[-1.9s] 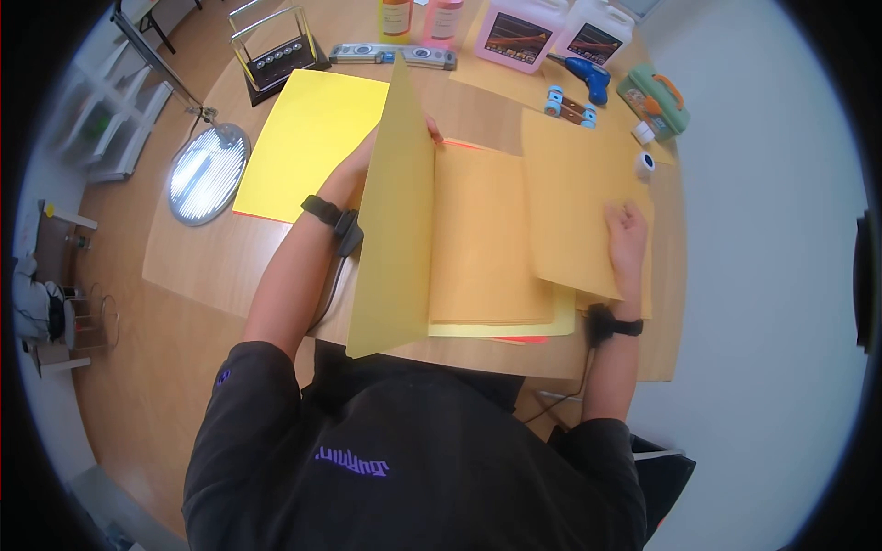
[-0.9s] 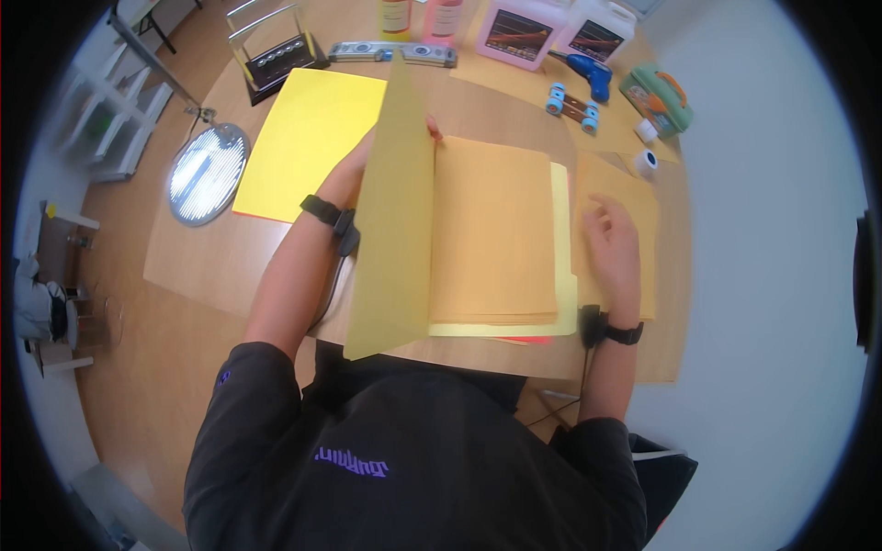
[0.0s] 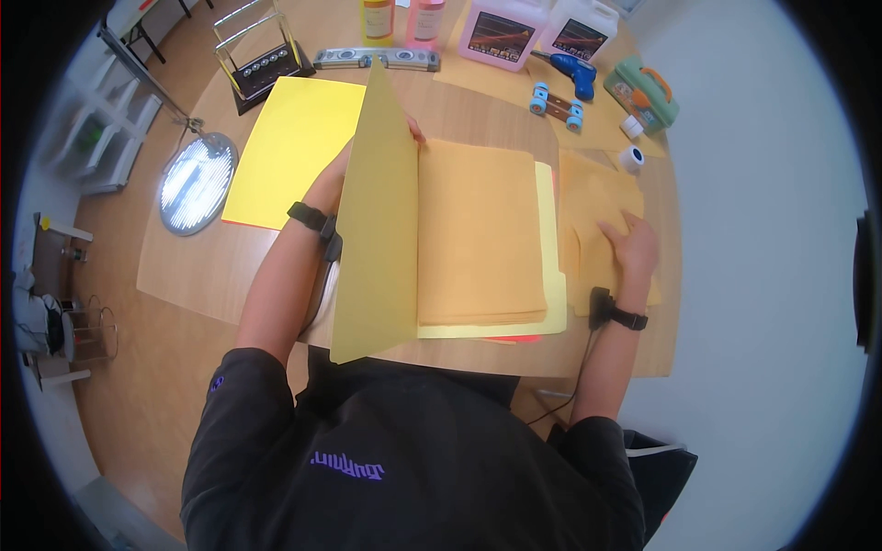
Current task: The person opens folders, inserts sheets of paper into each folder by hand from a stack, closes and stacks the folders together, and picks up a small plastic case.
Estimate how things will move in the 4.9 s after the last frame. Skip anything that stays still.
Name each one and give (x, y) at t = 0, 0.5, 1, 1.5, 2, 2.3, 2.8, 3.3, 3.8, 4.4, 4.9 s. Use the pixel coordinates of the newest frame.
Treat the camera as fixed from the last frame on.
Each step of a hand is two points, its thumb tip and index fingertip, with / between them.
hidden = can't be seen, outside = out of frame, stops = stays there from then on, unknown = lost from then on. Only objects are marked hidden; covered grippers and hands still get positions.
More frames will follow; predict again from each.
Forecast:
yellow file folder: (407, 231) (405, 234) (406, 235) (406, 235) (406, 235) (410, 238) (407, 238) (409, 236) (411, 235) (489, 245) (471, 236)
tan paper sheet: (611, 234) (624, 233) (628, 214) (620, 220) (643, 220) (651, 209) (564, 211) (586, 205) (588, 205) (607, 208) (606, 210)
left hand: (408, 132)/(412, 141) (412, 141)/(417, 139) (409, 136)/(418, 136) (405, 130)/(417, 134) (403, 128)/(417, 136) (415, 146)/(420, 142) (412, 150)/(417, 147) (416, 145)/(422, 142) (419, 150)/(424, 139) (451, 207)/(432, 148) (380, 161)/(362, 118)
right hand: (601, 224)/(630, 212) (624, 224)/(667, 207) (661, 217)/(668, 217) (650, 231)/(656, 224) (681, 225)/(689, 217) (648, 211)/(654, 200) (606, 197)/(607, 189) (628, 198)/(628, 189) (631, 197)/(633, 188) (642, 205)/(647, 200) (648, 212)/(656, 211)

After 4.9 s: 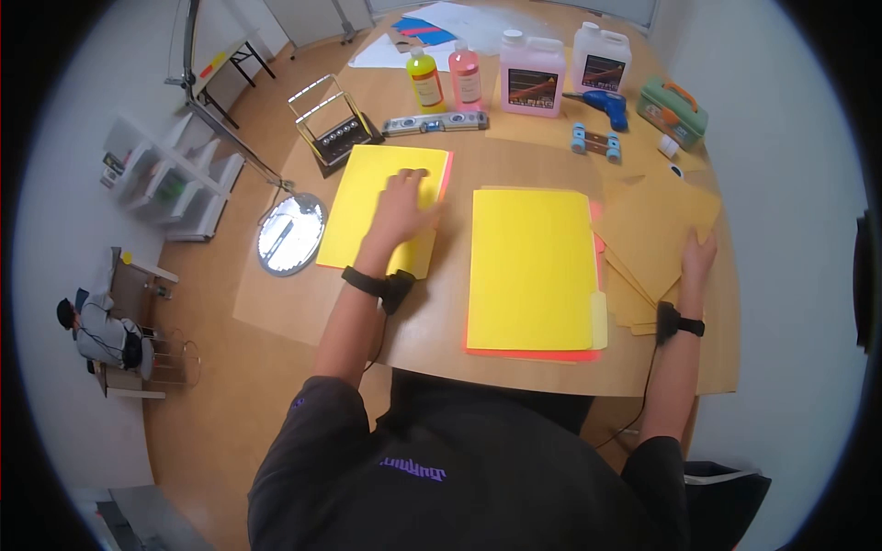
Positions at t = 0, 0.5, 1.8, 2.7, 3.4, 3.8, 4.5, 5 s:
yellow file folder: (383, 211) (389, 206) (520, 263) (523, 267) (491, 274) (476, 276) (470, 275) (466, 279)
tan paper sheet: (656, 231) (657, 236) (660, 231) (648, 231) (649, 226) (658, 224) (615, 241) (606, 250)
left hand: (447, 211)/(428, 177) (366, 220)/(343, 193) (465, 255)/(449, 216) (487, 224)/(476, 184) (465, 187)/(464, 191) (453, 186)/(455, 193) (443, 195)/(457, 189) (438, 196)/(453, 191)
right hand: (694, 225)/(703, 223) (695, 233)/(704, 228) (697, 227)/(703, 225) (686, 225)/(693, 219) (681, 223)/(688, 219) (693, 217)/(699, 215) (650, 214)/(649, 209) (642, 221)/(643, 216)

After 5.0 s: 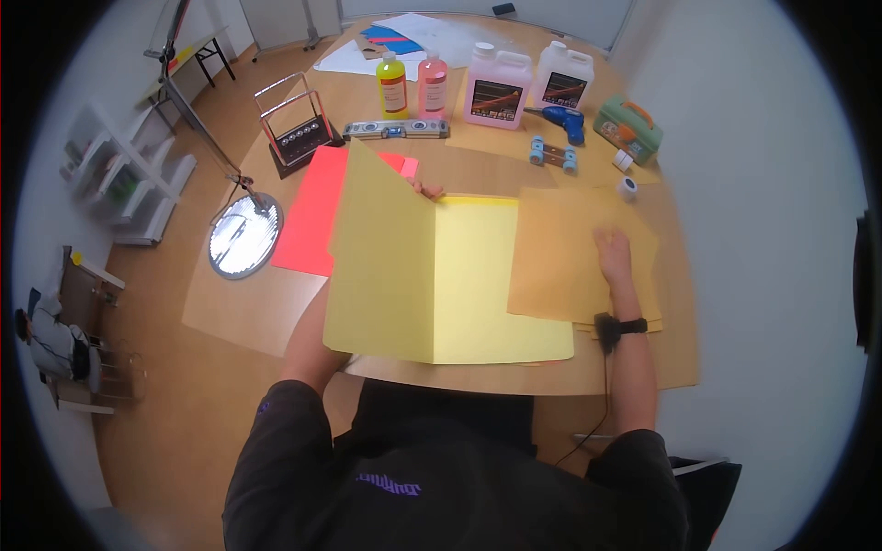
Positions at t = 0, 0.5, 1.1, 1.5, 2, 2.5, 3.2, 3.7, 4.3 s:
tan paper sheet: (565, 253) (544, 266) (500, 278) (491, 277) stops
left hand: (402, 197)/(417, 193) (405, 193)/(415, 195) (413, 195)/(416, 195) (408, 198)/(421, 194) (407, 199)/(421, 195) (379, 205)/(406, 205) (390, 209)/(420, 219) (392, 200)/(421, 213) (392, 185)/(419, 197)
right hand: (598, 228)/(598, 223) (574, 234)/(572, 225) (541, 249)/(541, 249) (540, 252)/(536, 253) (533, 262)/(528, 264) (530, 287)/(527, 256) (617, 247)/(648, 235) (613, 246)/(630, 241) (625, 225)/(633, 206)

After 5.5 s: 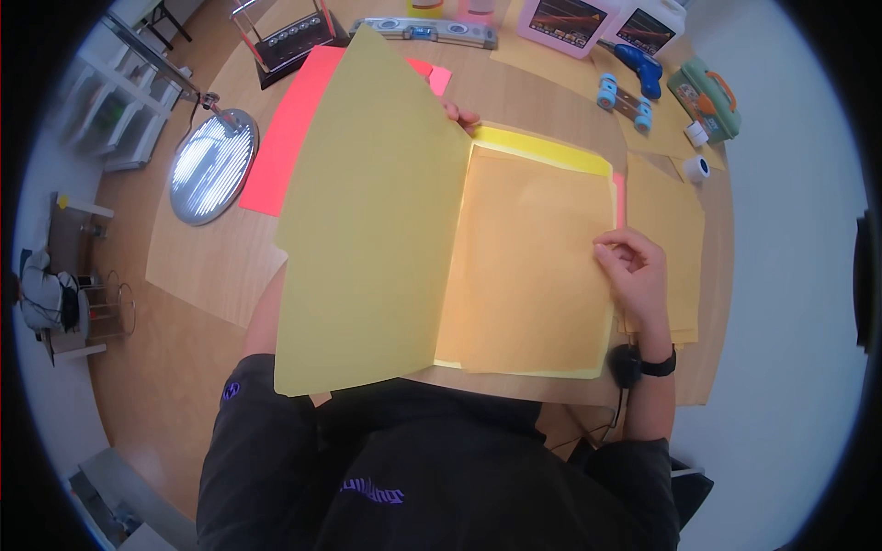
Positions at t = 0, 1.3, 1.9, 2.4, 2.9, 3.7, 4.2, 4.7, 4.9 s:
tan paper sheet: (536, 264) (524, 252) (530, 243) (526, 249) (526, 249) (526, 249) (526, 249) hidden hidden
tan paper sheet: hidden hidden hidden (661, 248) (667, 250) (691, 269) (609, 257) (533, 239) (529, 241)
left hand: (412, 93)/(444, 114) (420, 85)/(452, 114) (401, 100)/(421, 132) (421, 87)/(442, 119) unknown
right hand: (598, 250)/(601, 245) (577, 281)/(600, 213) (586, 263)/(598, 218) (661, 242)/(692, 232) (669, 240)/(702, 222) (734, 242)/(728, 222) (643, 226)/(649, 213) (610, 243)/(606, 224) (608, 242)/(603, 225)

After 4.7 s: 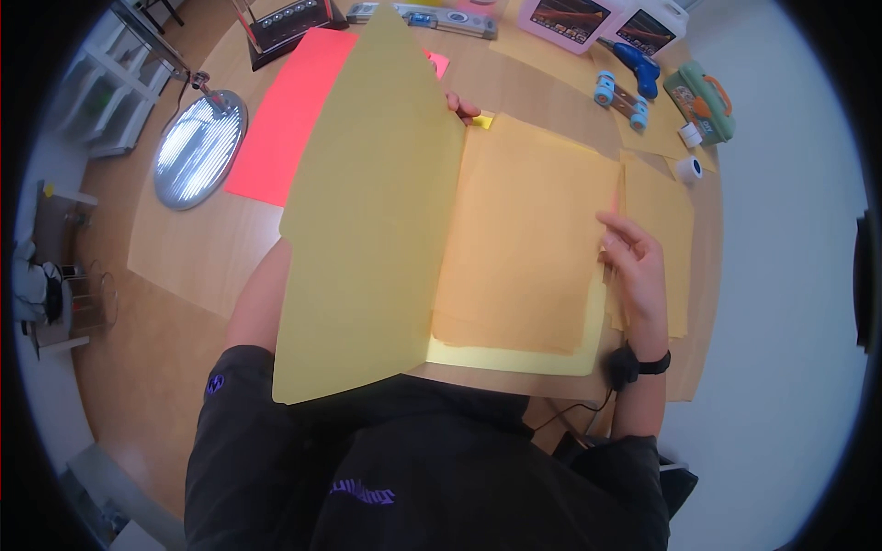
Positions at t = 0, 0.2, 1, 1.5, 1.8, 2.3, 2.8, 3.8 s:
right hand: (605, 238)/(601, 219) (603, 237)/(598, 220) (582, 267)/(585, 229) (643, 230)/(656, 199) (656, 235)/(682, 228) (655, 229)/(677, 224) (655, 234)/(684, 227) (655, 234)/(690, 224)

